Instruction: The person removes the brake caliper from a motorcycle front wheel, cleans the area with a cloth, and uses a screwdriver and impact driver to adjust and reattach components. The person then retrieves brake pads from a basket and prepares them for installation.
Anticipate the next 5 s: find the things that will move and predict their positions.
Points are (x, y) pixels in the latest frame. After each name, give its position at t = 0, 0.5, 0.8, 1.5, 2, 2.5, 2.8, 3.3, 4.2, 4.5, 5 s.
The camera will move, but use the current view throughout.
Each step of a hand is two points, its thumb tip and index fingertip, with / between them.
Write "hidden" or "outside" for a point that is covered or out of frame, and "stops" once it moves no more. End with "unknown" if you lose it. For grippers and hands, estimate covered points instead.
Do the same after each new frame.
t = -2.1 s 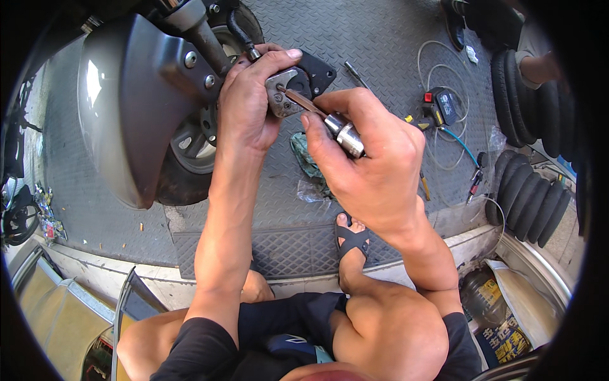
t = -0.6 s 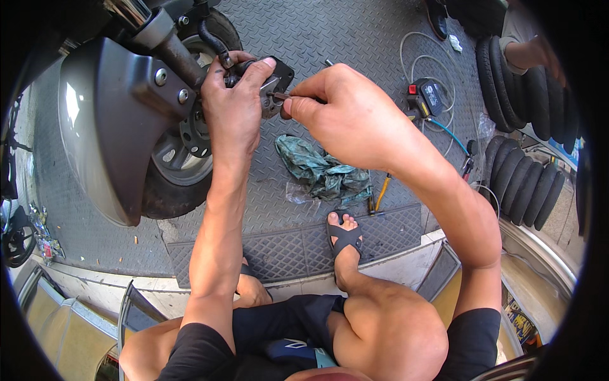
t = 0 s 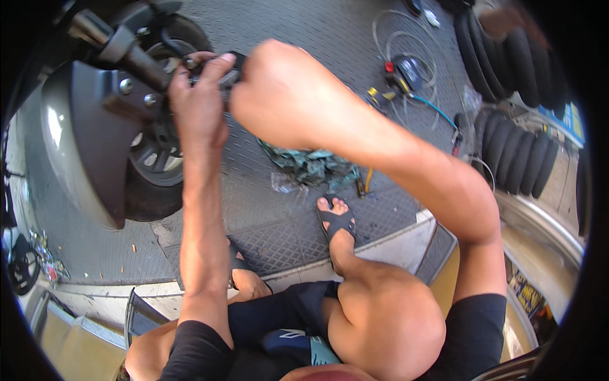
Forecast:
black and silver brake caliper: (228, 74) (224, 74) (202, 74) (211, 80) (221, 82) (240, 70) (241, 62) (253, 65) (237, 74) (219, 77) (215, 84)
hex bit with chrome socket: (214, 83) (188, 81) (133, 83) (148, 91) (194, 76) (229, 59) (235, 39) (266, 36) (249, 48) (194, 65) (174, 93)
grey and yellow cordless impact driver: (395, 82) (395, 82) (395, 82) (395, 82) (395, 82) (395, 82) (395, 82) (395, 82) (395, 82) (395, 82) (406, 109)
long dark socket extension: (310, 61) (310, 61) (310, 61) (312, 70) (329, 41) (448, 41) hidden (576, 186) (371, 79) (357, 143) (364, 161)
yellow-handled pliers: (368, 179) (368, 179) (408, 148) (406, 183) stops
left hand: (224, 58)/(214, 57) (211, 50)/(214, 51) (192, 48)/(197, 48) (197, 52)/(205, 52) (206, 53)/(214, 57) (218, 47)/(231, 49) (213, 41)/(232, 41) (227, 39)/(240, 43) (222, 46)/(235, 49) (205, 51)/(219, 51) (205, 54)/(211, 56)
right hand: (237, 98)/(253, 102) (394, 115)/(394, 123) (368, 158)/(386, 148) (356, 95)/(361, 88) (341, 38)/(353, 41) (421, 133)/(386, 119) (466, 301)/(465, 240) (428, 235)/(401, 184) (345, 121)/(354, 130) (366, 159)/(371, 161) (382, 101)/(371, 86)

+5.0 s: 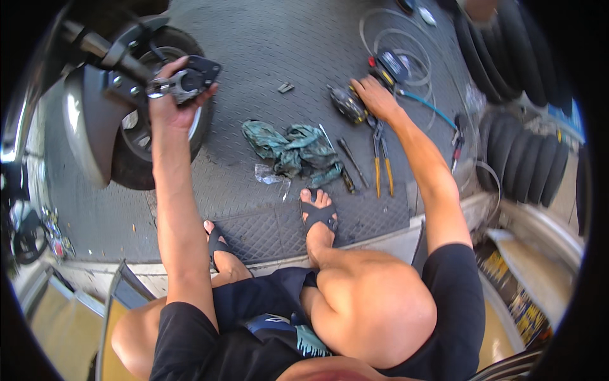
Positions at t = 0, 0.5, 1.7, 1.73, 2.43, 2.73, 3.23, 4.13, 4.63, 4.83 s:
black and silver brake caliper: (191, 81) (210, 73) (208, 75) (208, 75) (208, 76) (210, 75) (211, 76) (188, 85) (185, 86) (180, 89)
hex bit with chrome socket: (160, 89) (231, 74) (224, 81) (224, 81) (233, 81) (235, 80) (272, 69) (343, 108) stops
grey and yellow cordless impact driver: (366, 91) (288, 119) (182, 119) (186, 119) (225, 116) (245, 114) (305, 120) (376, 139) (374, 132) (374, 132)
small metal retaining pin: hidden hidden hidden hidden hidden hidden (196, 70) (318, 102) (315, 107) (311, 111)
left hand: (182, 58)/(189, 59) (197, 54)/(197, 56) (189, 56)/(201, 60) (189, 56)/(201, 60) (191, 56)/(199, 61) (191, 57)/(198, 62) (193, 58)/(198, 56) (169, 64)/(185, 57) (166, 70)/(183, 58) (162, 73)/(181, 60)
right hand: (368, 97)/(356, 82) (327, 147)/(323, 125) (260, 133)/(274, 131) (261, 132)/(275, 131) (268, 135)/(281, 137) (275, 135)/(288, 134) (309, 140)/(319, 125) (365, 131)/(367, 136) (322, 111)/(322, 108) (321, 114)/(319, 108)

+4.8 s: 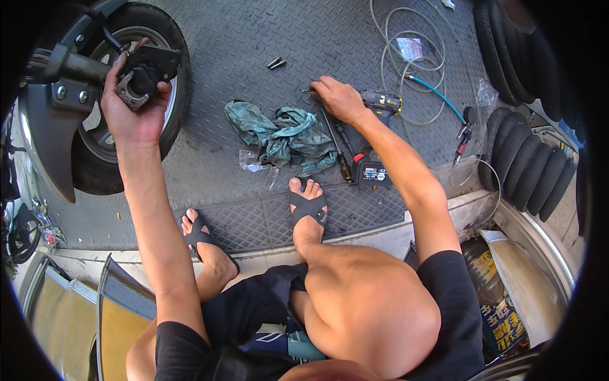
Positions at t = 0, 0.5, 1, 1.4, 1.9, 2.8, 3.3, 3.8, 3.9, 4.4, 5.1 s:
black and silver brake caliper: (145, 77) (147, 75) (151, 70) (168, 60) stops
hex bit with chrome socket: (342, 91) (339, 93) (340, 91) (352, 82) (216, 97) (183, 91) (167, 99) (168, 98) (165, 98) (165, 98) (158, 98)
grey and yellow cordless impact driver: (377, 119) (374, 122) (377, 123) (386, 124) (320, 160) (318, 127) (295, 135) (297, 131) (294, 129) (298, 127) (301, 125)
left hand: (121, 61)/(144, 42) (122, 58)/(148, 37) (121, 58)/(156, 33) (139, 46)/(155, 33) (150, 42)/(155, 37) (151, 43)/(156, 41) stops
right hand: (318, 94)/(317, 87) (379, 108)/(391, 99) (375, 110)/(396, 102) (378, 132)/(382, 123) (271, 179)/(274, 149) (298, 172)/(295, 133) (269, 204)/(269, 145) (283, 176)/(259, 154) (280, 170)/(261, 148) (279, 168)/(268, 149) (279, 171)/(268, 141)

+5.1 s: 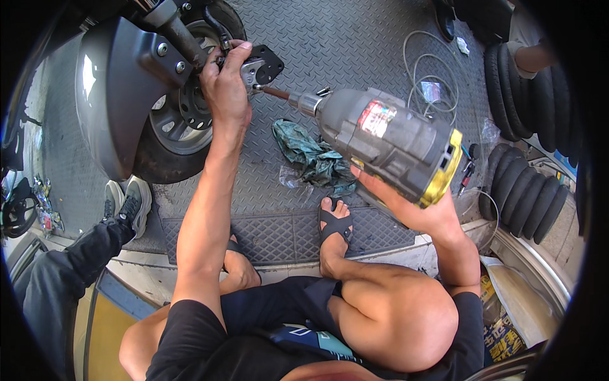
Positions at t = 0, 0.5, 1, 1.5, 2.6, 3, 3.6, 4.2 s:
black and silver brake caliper: (259, 69) (244, 71) (238, 75) (240, 78) (242, 76) (249, 72) (265, 58) (268, 58)
hex bit with chrome socket: (291, 97) (397, 111) hidden hidden (391, 121) stops
grey and yellow cordless impact driver: (388, 148) (432, 164) (408, 158) stops
small metal retaining pin: (257, 88) (356, 95) (362, 87) (367, 81) stops
dark worn brake pad: hidden (244, 73) (234, 78) (240, 79) (245, 77) (249, 74) (265, 61) (270, 62)
left hand: (243, 44)/(247, 46) (222, 47)/(243, 40) (214, 56)/(236, 45) (212, 56)/(229, 50) (219, 58)/(239, 48) (222, 57)/(242, 43) (227, 51)/(244, 36) (232, 50)/(248, 36)
right hand: (363, 181)/(361, 156) (427, 163)/(416, 156) (337, 129)/(351, 89) (252, 94)/(240, 60) (256, 98)/(252, 60) (273, 102)/(285, 73) (283, 69)/(280, 71) (286, 67)/(281, 72)

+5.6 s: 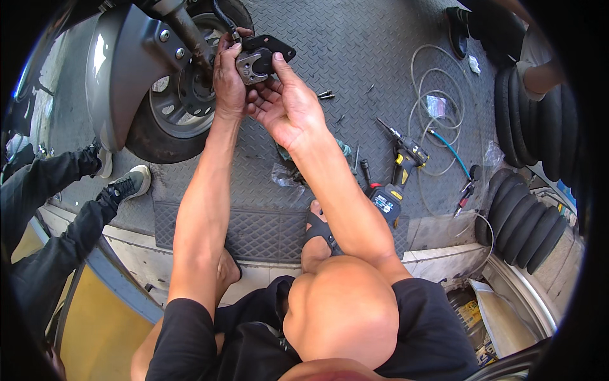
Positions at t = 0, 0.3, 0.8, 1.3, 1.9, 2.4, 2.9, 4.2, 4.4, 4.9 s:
black and silver brake caliper: (261, 60) (259, 61) (252, 63) (249, 66) (251, 63) (255, 63) (259, 60) (255, 54) (261, 54) (260, 48)
dark worn brake pad: (263, 64) (262, 66) (257, 67) (256, 67) (259, 64) (264, 64) (263, 63) (255, 57) (260, 57) (260, 50)
right hand: (277, 55)/(260, 72) (275, 62)/(289, 60) (270, 64)/(276, 55) (267, 80)/(256, 45) (272, 79)/(259, 45) (275, 75)/(260, 45) (282, 76)/(290, 51) (272, 71)/(270, 67) (283, 63)/(274, 65) (286, 52)/(281, 58)

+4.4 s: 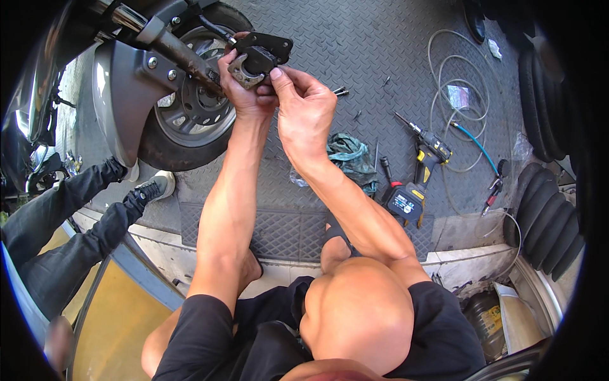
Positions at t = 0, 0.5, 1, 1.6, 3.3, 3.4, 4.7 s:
black and silver brake caliper: (257, 60) (257, 54) (244, 61) (246, 67) (254, 69) (254, 69) (252, 60)
black and yellow screwdriver: (375, 164) (375, 164) (375, 164) (374, 186) (344, 55) (344, 55) (366, 182)
dark worn brake pad: (257, 63) (262, 56) (249, 64) hidden (251, 78) (252, 78) (333, 110)
right hand: (276, 68)/(269, 70) (279, 55)/(277, 61) (283, 70)/(282, 81) (374, 149)/(379, 147) (260, 82)/(303, 69) (260, 81)/(303, 69) (341, 104)/(344, 90)

